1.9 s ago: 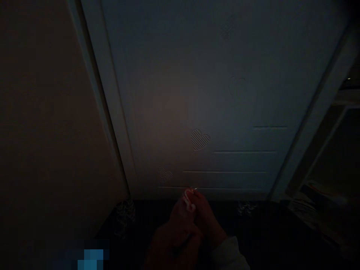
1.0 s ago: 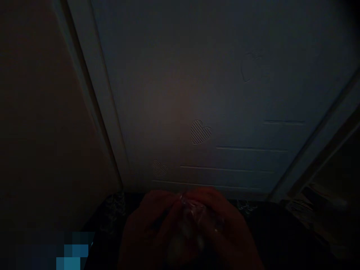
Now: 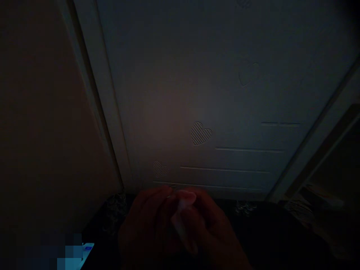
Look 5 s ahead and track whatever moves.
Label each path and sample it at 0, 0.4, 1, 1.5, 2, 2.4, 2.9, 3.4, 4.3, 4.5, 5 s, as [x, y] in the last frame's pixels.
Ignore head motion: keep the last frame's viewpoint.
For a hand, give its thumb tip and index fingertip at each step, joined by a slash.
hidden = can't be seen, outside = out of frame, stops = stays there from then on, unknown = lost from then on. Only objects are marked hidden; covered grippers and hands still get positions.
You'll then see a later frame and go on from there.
pink and white cloth: [183, 219] [193, 216] [207, 203] [208, 203] [201, 209] [193, 216] [182, 230] [183, 240] [192, 246] [193, 241] [184, 234]
small clear glass piece: [172, 202] [176, 203] [195, 209] [191, 205] [181, 204] [179, 208] hidden hidden hidden hidden hidden
left hand: [161, 197]/[166, 194] [173, 197]/[178, 201] [194, 224]/[195, 213] [188, 214]/[190, 200] [176, 208]/[178, 192] [172, 202]/[177, 201] [160, 202]/[162, 213] [165, 203]/[165, 220] [169, 202]/[173, 220] [172, 198]/[175, 222] [169, 196]/[171, 218]
right hand: [178, 210]/[171, 198] [182, 211]/[179, 196] [212, 183]/[208, 193] [209, 193]/[205, 188] [206, 199]/[200, 189] [196, 195]/[183, 202] [179, 201]/[175, 221] [173, 218]/[174, 235] [179, 208]/[182, 228] [182, 202]/[183, 215] [183, 203]/[178, 215]

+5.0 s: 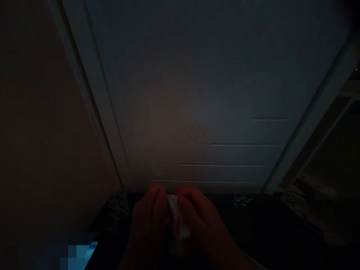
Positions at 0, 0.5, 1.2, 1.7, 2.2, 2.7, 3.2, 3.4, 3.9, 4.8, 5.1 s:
pink and white cloth: [179, 224] [173, 231] [184, 230] [191, 229] [203, 218] [207, 199] [202, 206] [192, 211] [181, 188] [181, 232] [183, 235]
small clear glass piece: hidden hidden hidden hidden [186, 222] [196, 209] [192, 196] [191, 191] [194, 190] [169, 209] [165, 203]
right hand: [177, 197]/[173, 208] [169, 204]/[166, 211] [170, 233]/[169, 231] [183, 208]/[178, 226] [210, 185]/[190, 209] [219, 184]/[192, 187] [204, 189]/[177, 184] [194, 191]/[172, 187] [187, 196]/[177, 188] [172, 206]/[165, 222] [175, 203]/[165, 220]

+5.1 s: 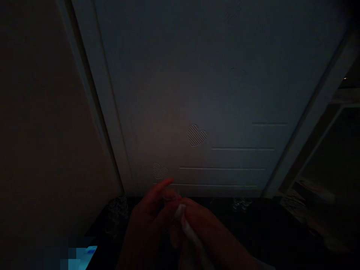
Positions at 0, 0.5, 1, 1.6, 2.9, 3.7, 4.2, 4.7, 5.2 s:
pink and white cloth: [189, 235] [193, 242] [190, 233] [186, 230] [176, 230] [183, 220] [187, 225] [191, 228] [186, 234]
small clear glass piece: [170, 204] [168, 209] [167, 205] [166, 203] hidden hidden [173, 196] [175, 196] [176, 199]
left hand: [176, 198]/[174, 182] [170, 192]/[167, 177] [184, 202]/[172, 191] [182, 198]/[170, 187] [177, 194]/[169, 187] [163, 183]/[155, 177] [182, 192]/[176, 175] [184, 195]/[182, 181] [187, 195]/[185, 181]
right hand: [180, 204]/[170, 221] [177, 213]/[175, 216] [189, 198]/[188, 205] [186, 200]/[184, 203] [176, 215]/[175, 213] [189, 198]/[181, 200] [186, 195]/[180, 197] [191, 201]/[189, 208] [178, 209]/[183, 201]

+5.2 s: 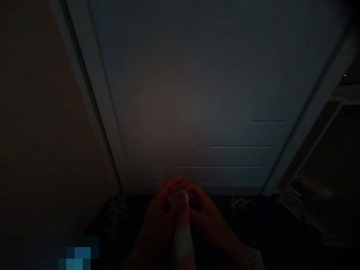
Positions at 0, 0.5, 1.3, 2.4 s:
pink and white cloth: [183, 232] [181, 227] [181, 223] [179, 227]
left hand: [184, 193]/[183, 180] [179, 201]/[176, 178] [178, 197]/[173, 182] [184, 203]/[184, 189]
right hand: [176, 208]/[181, 200] [180, 207]/[182, 197] [182, 205]/[178, 196] [184, 208]/[183, 198]

